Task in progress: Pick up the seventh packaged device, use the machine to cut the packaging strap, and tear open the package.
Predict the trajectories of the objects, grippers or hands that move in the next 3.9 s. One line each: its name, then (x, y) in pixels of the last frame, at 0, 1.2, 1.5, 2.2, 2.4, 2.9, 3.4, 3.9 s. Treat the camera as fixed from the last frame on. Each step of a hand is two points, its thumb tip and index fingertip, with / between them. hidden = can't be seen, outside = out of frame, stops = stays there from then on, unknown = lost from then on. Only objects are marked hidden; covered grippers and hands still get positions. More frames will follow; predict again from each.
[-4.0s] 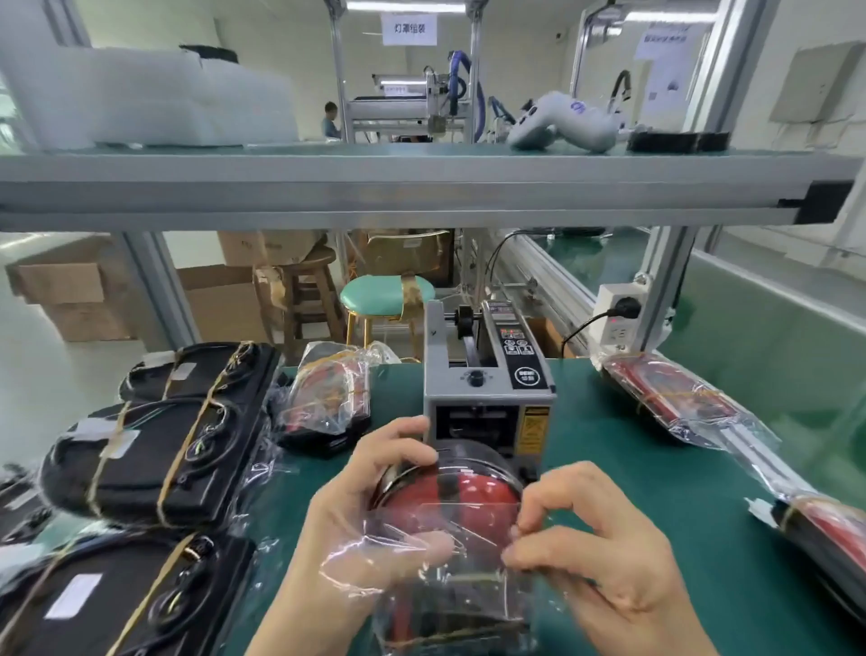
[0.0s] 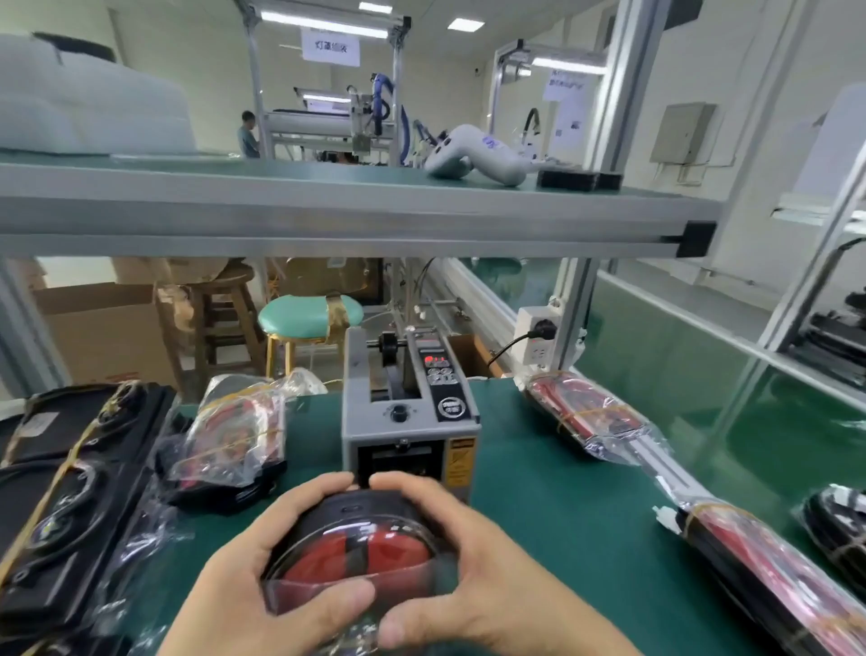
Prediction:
red and black tail light in clear plastic wrap: (357, 568) outside (193, 641) outside outside (362, 618) (256, 637) (251, 649)
right hand: (368, 620)/(364, 475) (286, 570)/(271, 581) (316, 576)/(303, 559) (328, 518)/(298, 526) (377, 492)/(331, 525) outside/(376, 542) (386, 524)/(376, 529) (410, 463)/(412, 469)

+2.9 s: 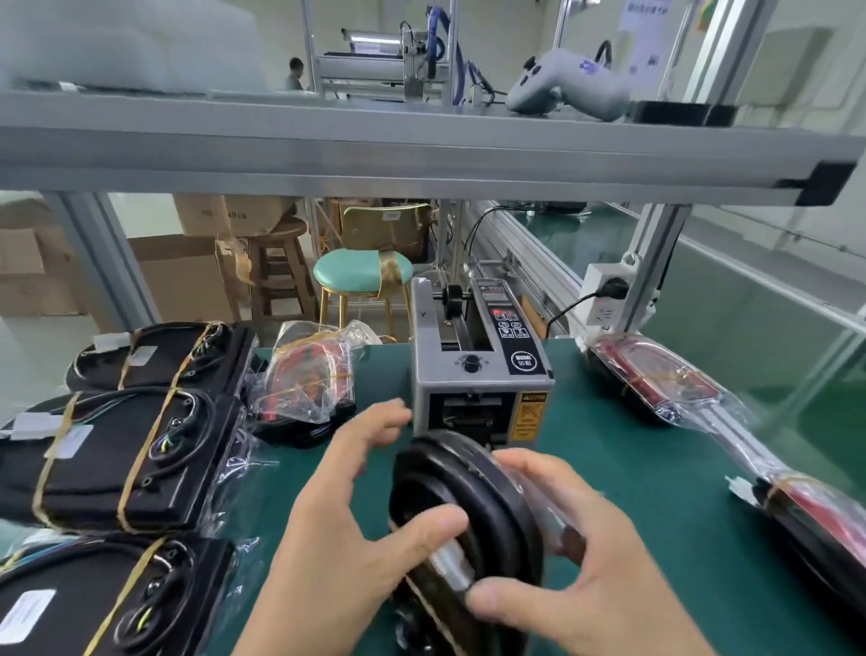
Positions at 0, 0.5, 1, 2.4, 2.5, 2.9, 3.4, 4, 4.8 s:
red and black tail light in clear plastic wrap: (463, 541) (372, 546) (370, 555) (428, 510) (426, 509) (427, 507) (423, 505) (425, 504) (432, 497)
left hand: (469, 546)/(438, 426) outside/(369, 483) (397, 636)/(374, 486) (466, 528)/(431, 456) (468, 528)/(429, 459) (464, 525)/(428, 469) (468, 530)/(420, 464) (464, 524)/(454, 476) (468, 511)/(444, 490)
right hand: (460, 624)/(470, 476) (470, 463)/(463, 466) (482, 411)/(485, 416) (461, 449)/(453, 466) (457, 452)/(453, 472) (452, 454)/(447, 471) (452, 452)/(448, 472) (446, 453)/(446, 479) (484, 428)/(488, 422)

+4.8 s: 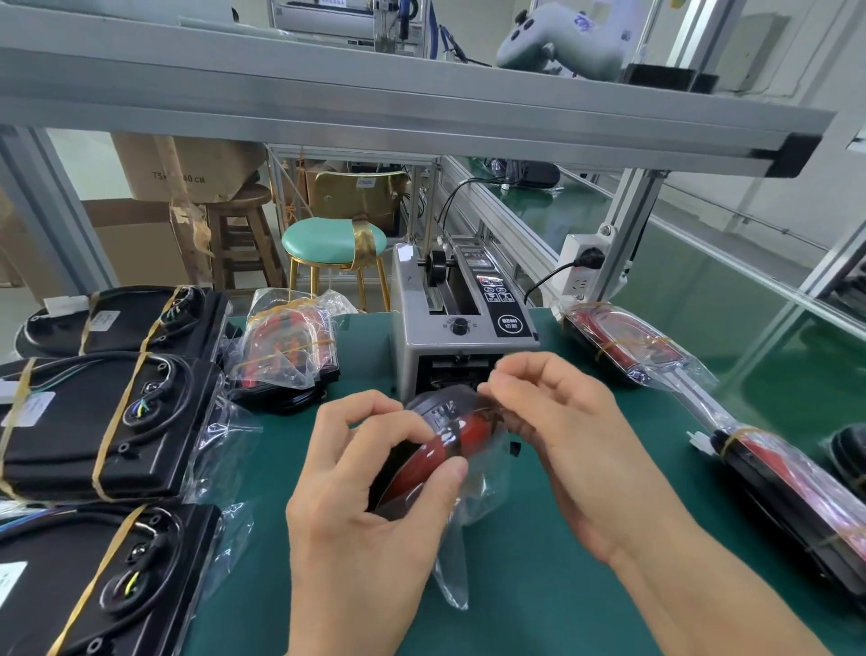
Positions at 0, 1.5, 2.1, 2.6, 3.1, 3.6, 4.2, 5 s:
red and black tail light in clear plastic wrap: (433, 449) (404, 506) (362, 525) (369, 515) (386, 505) (398, 518) (404, 516) (397, 519)
small piece of black tape: hidden hidden hidden (470, 363) (395, 456) (398, 501) (404, 504) hidden
left hand: (471, 459)/(449, 439) (406, 552)/(396, 462) (335, 582)/(323, 494) (358, 560)/(331, 474) (412, 530)/(379, 486) (445, 548)/(381, 508) (448, 546)/(398, 508) (436, 546)/(390, 526)
right hand: (481, 384)/(485, 378) (426, 530)/(404, 453) (461, 377)/(468, 380) (474, 369)/(502, 382) (410, 450)/(402, 468) (401, 489)/(400, 503) (407, 492)/(406, 507) (387, 492)/(420, 451)

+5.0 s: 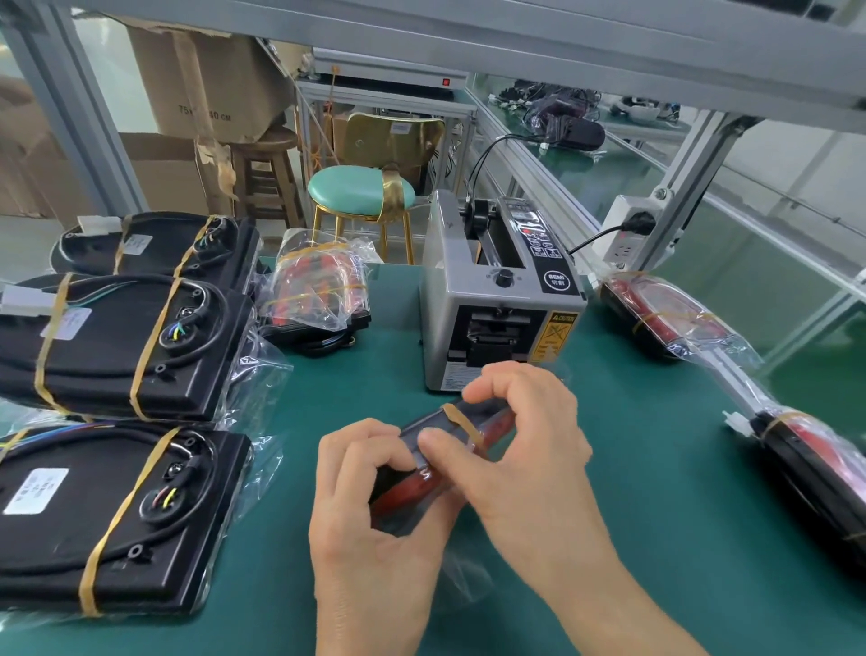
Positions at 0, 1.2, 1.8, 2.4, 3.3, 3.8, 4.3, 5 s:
red and black tail light in clear plastic wrap: (436, 463) (432, 453) (400, 461) (390, 466) (400, 478) (394, 481) stops
small piece of black tape: hidden hidden hidden (505, 329) (513, 418) (509, 422) (505, 424) (500, 425)
left hand: (471, 493)/(430, 468) (480, 465)/(512, 415) (461, 446)/(488, 424) (461, 455)/(494, 433) (478, 479)/(480, 459) (481, 483)/(480, 452) (471, 499)/(485, 435) (463, 522)/(475, 440)
right hand: (426, 435)/(463, 397) (538, 440)/(535, 432) (503, 327)/(503, 333) (508, 331)/(541, 345) (513, 412)/(506, 427) (505, 417)/(503, 430) (504, 416)/(506, 437) (503, 419)/(497, 438)

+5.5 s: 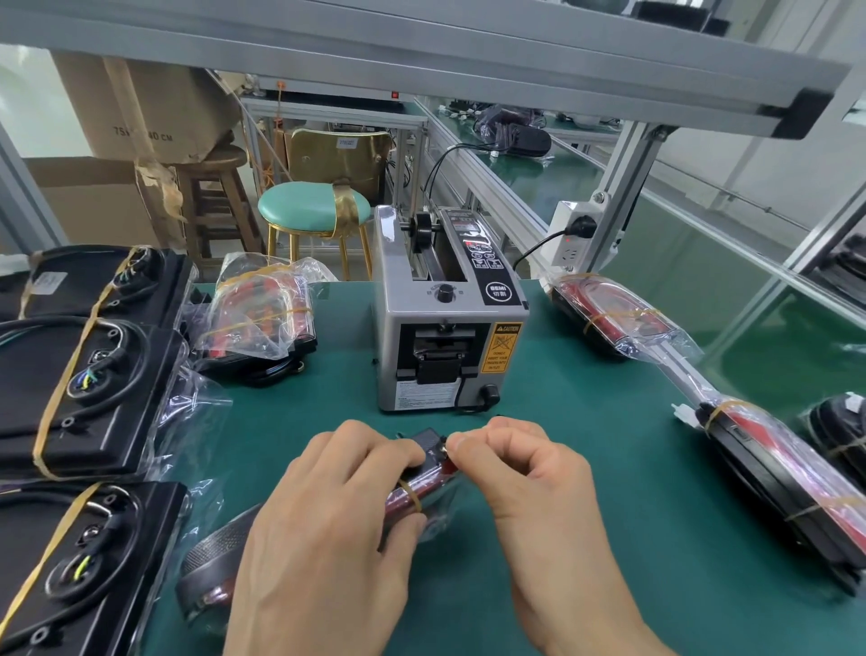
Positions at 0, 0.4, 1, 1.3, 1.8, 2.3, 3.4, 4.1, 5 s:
left hand: (413, 552)/(423, 476) (416, 562)/(435, 465) (422, 578)/(422, 462) (418, 566)/(448, 466) (416, 568)/(421, 464) (422, 568)/(450, 458) (422, 536)/(446, 461) (418, 530)/(440, 462) (415, 527)/(427, 473)
right hand: (443, 442)/(442, 473) (441, 441)/(437, 465) (439, 450)/(435, 468) (438, 451)/(435, 461) (440, 447)/(438, 474) (443, 451)/(440, 473) (430, 426)/(427, 437) (426, 442)/(436, 453) (430, 435)/(454, 462)

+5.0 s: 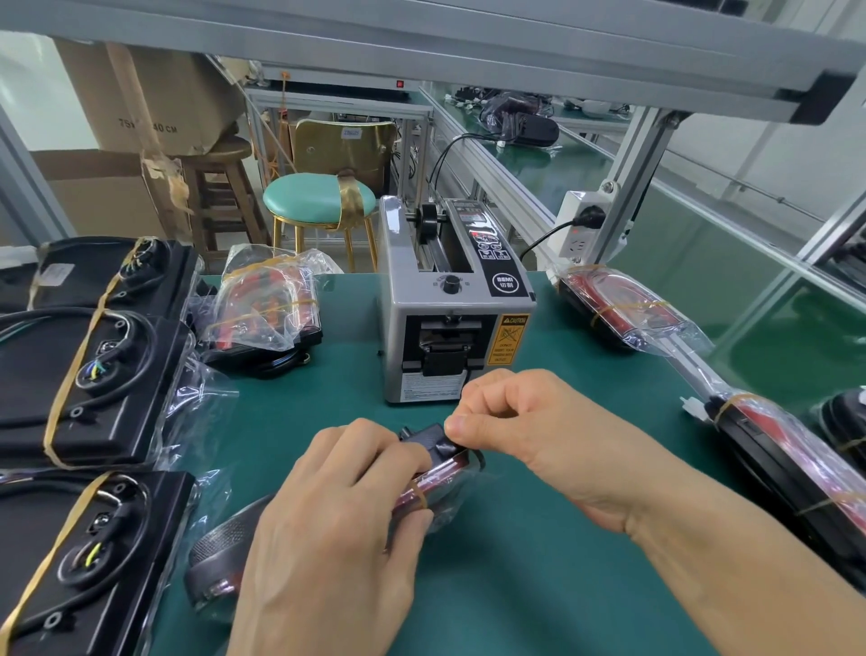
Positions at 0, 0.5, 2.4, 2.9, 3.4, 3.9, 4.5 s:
red and black tail light in clear plastic wrap: (332, 517) (332, 514) (327, 485) (343, 484) (362, 483) (397, 455) (390, 452)
small piece of black tape: hidden hidden hidden hidden hidden (494, 300) (426, 411)
left hand: (421, 518)/(433, 464) (425, 527)/(452, 453) (235, 431)/(282, 400) unknown
right hand: (436, 427)/(460, 454) (431, 423)/(445, 452) (380, 452)/(355, 368) (470, 342)/(464, 344) (455, 343)/(479, 354) (488, 314)/(502, 331) (427, 401)/(412, 423)

